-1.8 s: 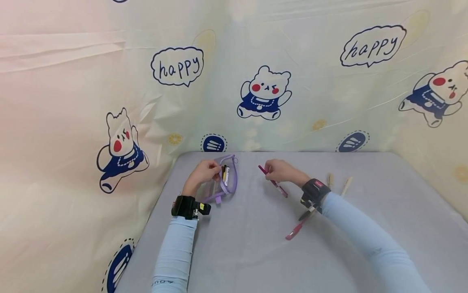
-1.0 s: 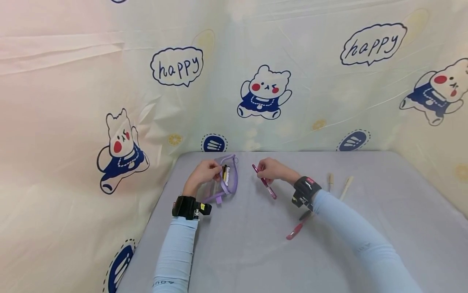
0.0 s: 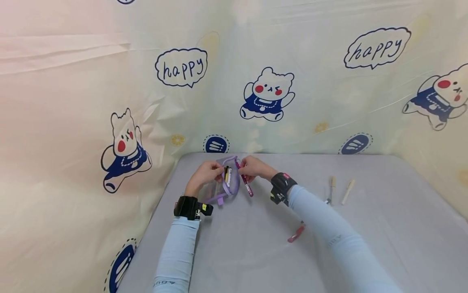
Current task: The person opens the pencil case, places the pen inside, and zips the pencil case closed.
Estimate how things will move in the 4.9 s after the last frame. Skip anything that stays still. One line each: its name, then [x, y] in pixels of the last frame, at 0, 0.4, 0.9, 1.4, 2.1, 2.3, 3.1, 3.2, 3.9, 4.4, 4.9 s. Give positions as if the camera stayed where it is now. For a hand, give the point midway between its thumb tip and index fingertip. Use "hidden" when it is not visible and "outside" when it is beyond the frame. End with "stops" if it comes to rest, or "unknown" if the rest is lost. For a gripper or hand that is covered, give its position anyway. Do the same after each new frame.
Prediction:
magenta pen: [244, 178] [238, 177] [233, 176] [232, 175] hidden hidden hidden hidden hidden hidden hidden
right hand: [234, 172] [228, 170] [226, 170] [224, 168] [231, 171] [239, 175] [260, 190] [263, 190] [279, 191] [287, 196] [300, 205]

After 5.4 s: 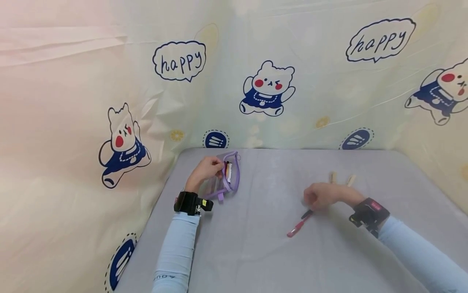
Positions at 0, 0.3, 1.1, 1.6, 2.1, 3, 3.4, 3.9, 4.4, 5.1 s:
black and white pen: [314, 208] [314, 207] [314, 206] [310, 199] [306, 193] [293, 188] [285, 183] [275, 179] [265, 174] [259, 178]
right hand: [304, 206] [305, 208] [305, 208] [301, 201] [297, 195] [282, 187] [275, 182] [266, 179] [257, 173] [250, 177]

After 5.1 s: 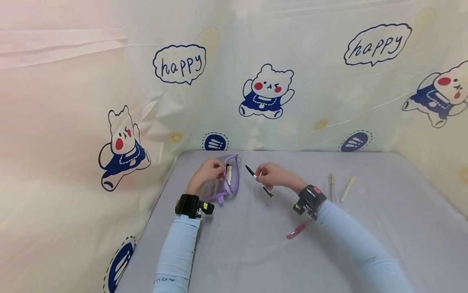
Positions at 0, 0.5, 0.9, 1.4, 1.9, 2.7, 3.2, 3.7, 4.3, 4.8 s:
black and white pen: [259, 181] [251, 176] [245, 173] [239, 172] [234, 173] [230, 175] stops
right hand: [250, 179] [242, 175] [236, 172] [231, 172] [227, 173] [228, 171] [238, 170] [250, 179] [262, 187] [276, 198]

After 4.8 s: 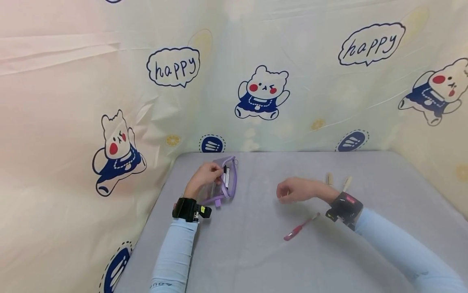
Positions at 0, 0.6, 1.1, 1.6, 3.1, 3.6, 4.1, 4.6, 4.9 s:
red-capped clear pen: [301, 227] [301, 227] [301, 227] [304, 226] [299, 217] [300, 214] [288, 204] [272, 196] [269, 192]
right hand: [273, 200] [283, 209] [290, 219] [292, 224] [289, 218] [286, 215] [276, 204] [263, 197] [258, 192]

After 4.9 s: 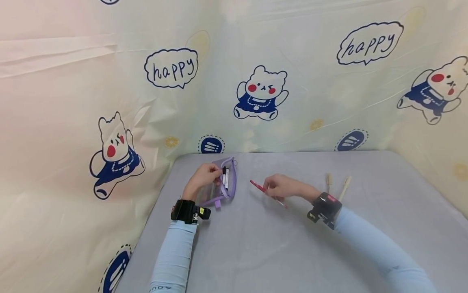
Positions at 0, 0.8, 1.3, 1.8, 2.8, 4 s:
red-capped clear pen: [268, 193] [263, 187] [259, 184] [249, 183] [238, 182] [230, 179]
right hand: [258, 193] [254, 187] [249, 184] [239, 184] [229, 182] [221, 178]

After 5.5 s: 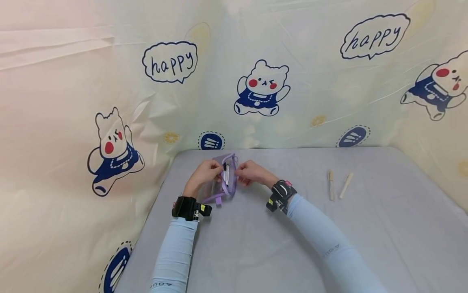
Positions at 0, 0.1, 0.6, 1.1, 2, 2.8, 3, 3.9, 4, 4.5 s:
right hand: [230, 176] [232, 176] [246, 173] [257, 173] [288, 172] [313, 174] [317, 176] [320, 183] [320, 182] [324, 181]

